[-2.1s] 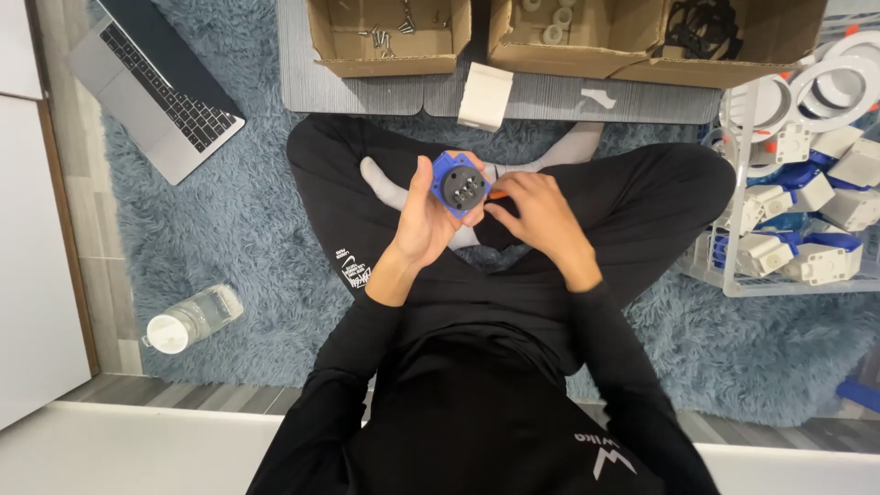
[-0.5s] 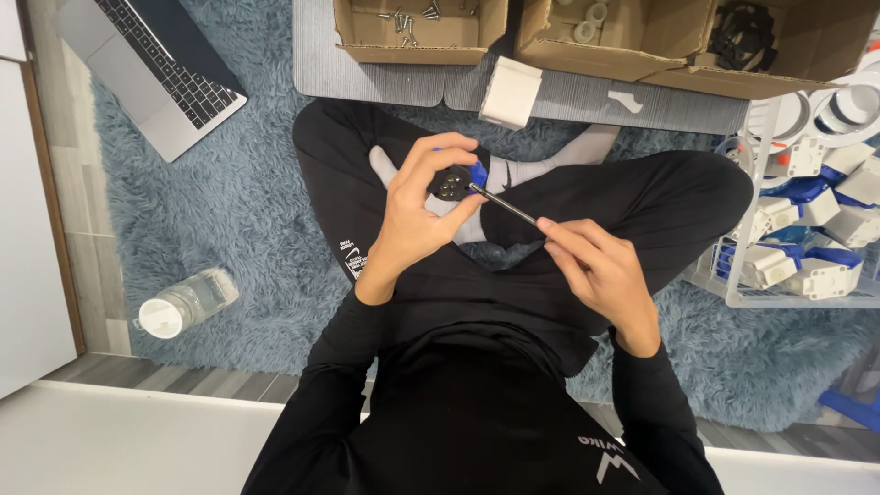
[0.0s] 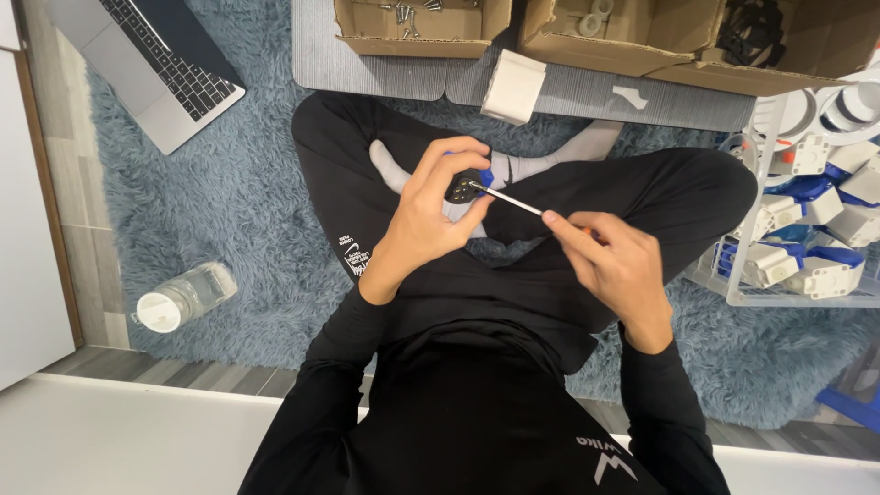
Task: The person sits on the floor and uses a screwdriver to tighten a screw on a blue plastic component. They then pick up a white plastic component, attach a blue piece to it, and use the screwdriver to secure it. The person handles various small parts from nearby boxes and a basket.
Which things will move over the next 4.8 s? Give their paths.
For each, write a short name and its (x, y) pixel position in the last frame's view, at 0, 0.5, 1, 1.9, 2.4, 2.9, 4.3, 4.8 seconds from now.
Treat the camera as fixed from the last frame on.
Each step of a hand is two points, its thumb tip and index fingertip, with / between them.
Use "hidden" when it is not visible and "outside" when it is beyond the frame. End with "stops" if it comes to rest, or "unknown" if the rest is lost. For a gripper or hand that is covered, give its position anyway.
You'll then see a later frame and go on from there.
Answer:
blue lidded socket part with black core: (469, 184) (472, 189) (462, 192) (467, 185) (463, 187) (462, 179) (429, 179) (489, 200)
orange-handled screwdriver: (539, 213) (521, 245) (514, 238) (526, 213) (519, 213) (526, 217) (538, 232) (534, 247)
left hand: (493, 192)/(490, 161) (492, 195)/(498, 189) (478, 197)/(486, 186) (484, 195)/(484, 169) (476, 195)/(477, 175) (477, 177)/(477, 163) (462, 184)/(442, 159) (472, 185)/(500, 175)
right hand: (564, 230)/(548, 219) (536, 251)/(517, 236) (529, 243)/(510, 228) (555, 224)/(532, 212) (550, 222)/(526, 212) (535, 231)/(524, 211) (544, 241)/(530, 232) (491, 238)/(528, 190)

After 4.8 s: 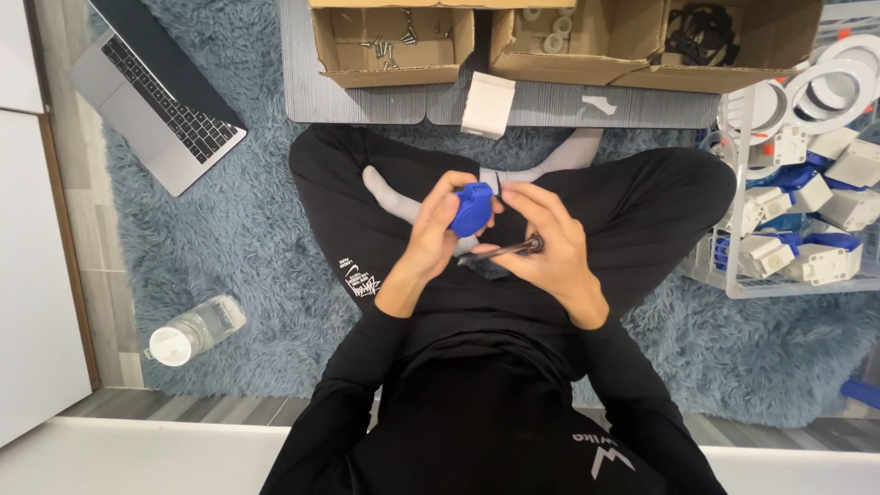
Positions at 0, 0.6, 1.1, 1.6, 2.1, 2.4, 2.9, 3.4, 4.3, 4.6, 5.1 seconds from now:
blue lidded socket part with black core: (472, 209) (487, 226) (497, 224) (489, 223) (484, 214) (484, 214) (488, 206) (488, 203) (489, 220) (485, 221) (469, 156)
orange-handled screwdriver: (517, 249) (531, 243) (569, 200) (531, 236) (544, 198) (541, 205) (557, 211) (561, 213) (555, 226) (542, 211) (517, 202)
left hand: (454, 196)/(480, 186) (462, 194)/(495, 197) (479, 202)/(510, 218) (471, 207)/(490, 202) (496, 246)/(483, 184) (501, 233)/(493, 190) (490, 226)/(483, 179) (485, 223)/(479, 174) (493, 216)/(505, 191) (499, 232)/(507, 200) (496, 190)/(501, 136)
right hand: (476, 244)/(505, 196) (475, 255)/(492, 196) (548, 202)/(527, 197) (474, 254)/(502, 186) (523, 214)/(518, 175) (507, 216)/(502, 190) (511, 217)/(507, 185) (510, 220)/(512, 196) (501, 218)/(499, 212) (511, 211)/(513, 200) (498, 206)/(499, 195)

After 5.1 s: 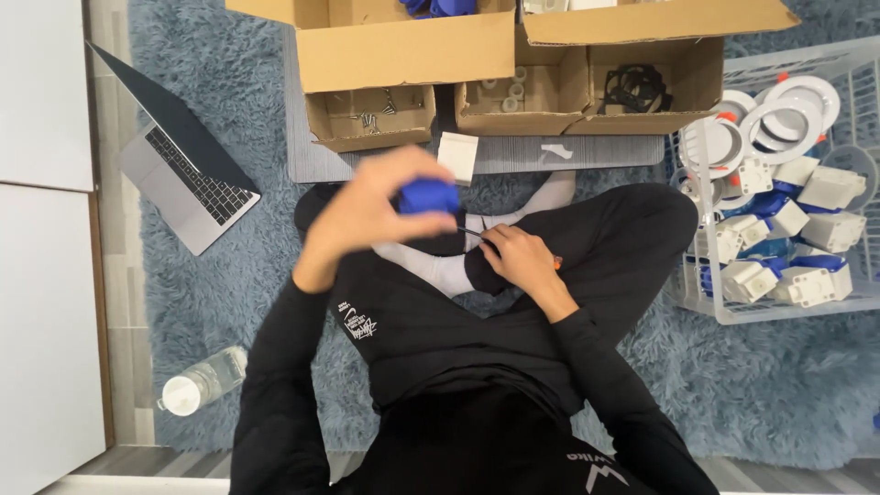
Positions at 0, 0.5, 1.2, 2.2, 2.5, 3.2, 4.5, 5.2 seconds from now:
orange-handled screwdriver: (498, 242) (495, 241) (480, 232) (455, 247) (446, 252) stops
white plastic housing: (458, 155) (458, 155) (458, 155) (477, 228) (470, 225) (482, 238) stops
left hand: (454, 226)/(454, 182) (401, 1)/outside (474, 197)/(438, 155) (467, 242)/(465, 206) (479, 251)/(460, 196) (482, 267)/(466, 208) (482, 271)/(468, 219) (480, 277)/(466, 218)
right hand: (483, 247)/(484, 237) (478, 249)/(479, 231) (478, 251)/(477, 234) (509, 227)/(491, 214) (490, 243)/(490, 218) (487, 261)/(501, 208) (501, 248)/(490, 209) (498, 260)/(494, 211)

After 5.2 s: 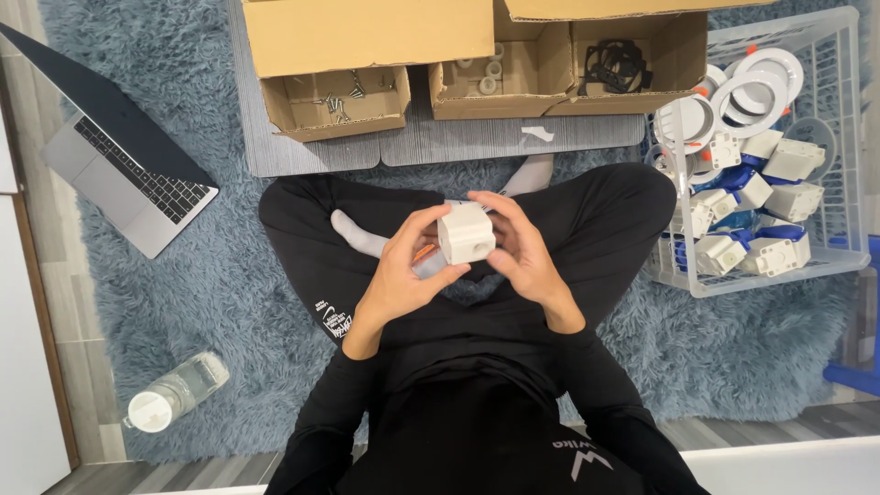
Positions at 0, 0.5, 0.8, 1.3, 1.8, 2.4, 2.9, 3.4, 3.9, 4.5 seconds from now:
right hand: (485, 253)/(477, 199) (484, 251)/(481, 195) (485, 244)/(476, 203) (493, 247)/(479, 194) (480, 249)/(479, 207) (473, 246)/(470, 203) (470, 249)/(479, 202) (490, 242)/(473, 201) (468, 267)/(476, 223) (475, 260)/(468, 206)

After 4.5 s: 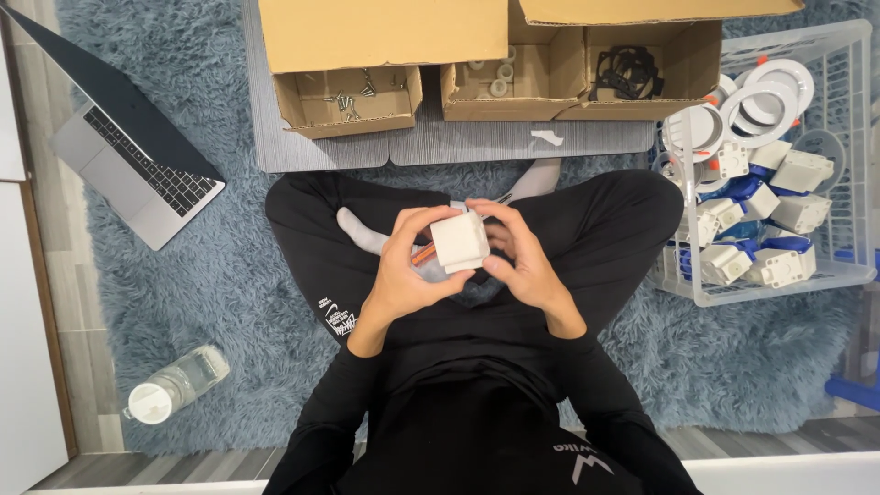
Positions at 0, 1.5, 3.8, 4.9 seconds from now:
white plastic housing: (459, 241) (448, 226) hidden hidden
left hand: (474, 274)/(450, 208) (471, 253)/(429, 196) (469, 227)/(466, 212) (465, 236)/(462, 221)
right hand: (482, 260)/(476, 206) (466, 250)/(466, 205) (775, 139)/(799, 137) (708, 248)/(753, 254)

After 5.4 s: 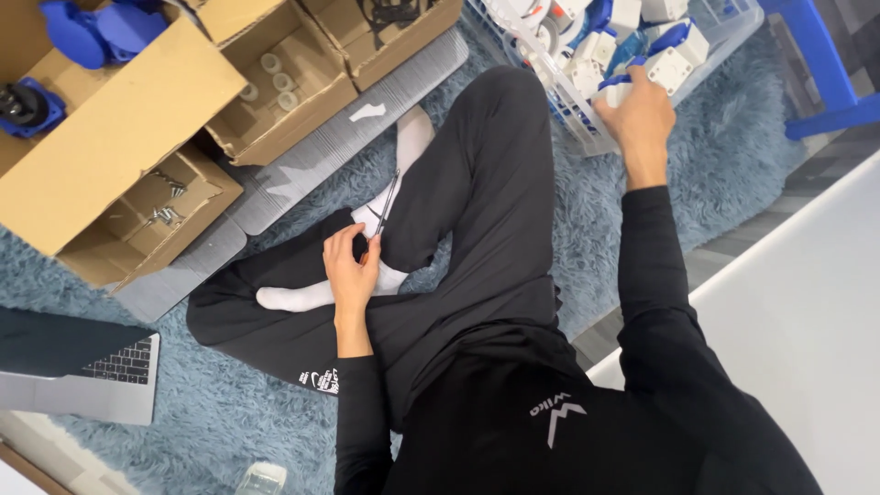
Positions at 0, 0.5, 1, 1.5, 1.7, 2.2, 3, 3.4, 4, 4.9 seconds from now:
white socket housing with blue lid: (619, 92) (507, 80) (287, 195) (274, 202) (278, 200) stops
left hand: (375, 239)/(364, 227) (364, 244)/(354, 230) (296, 210)/(270, 194) (294, 196)/(277, 177) (296, 193)/(283, 183) (282, 201)/(283, 179) (307, 189)/(274, 198) (293, 203)/(281, 192) (300, 199)/(276, 196) (298, 208)/(276, 186)
right hand: (600, 98)/(628, 71) (493, 103)/(518, 45) (309, 205)/(283, 172) (296, 214)/(282, 166) (302, 207)/(284, 167) (304, 209)/(287, 167) (311, 205)/(288, 169) (304, 217)/(290, 169) (309, 210)/(288, 171) (302, 217)/(287, 170)

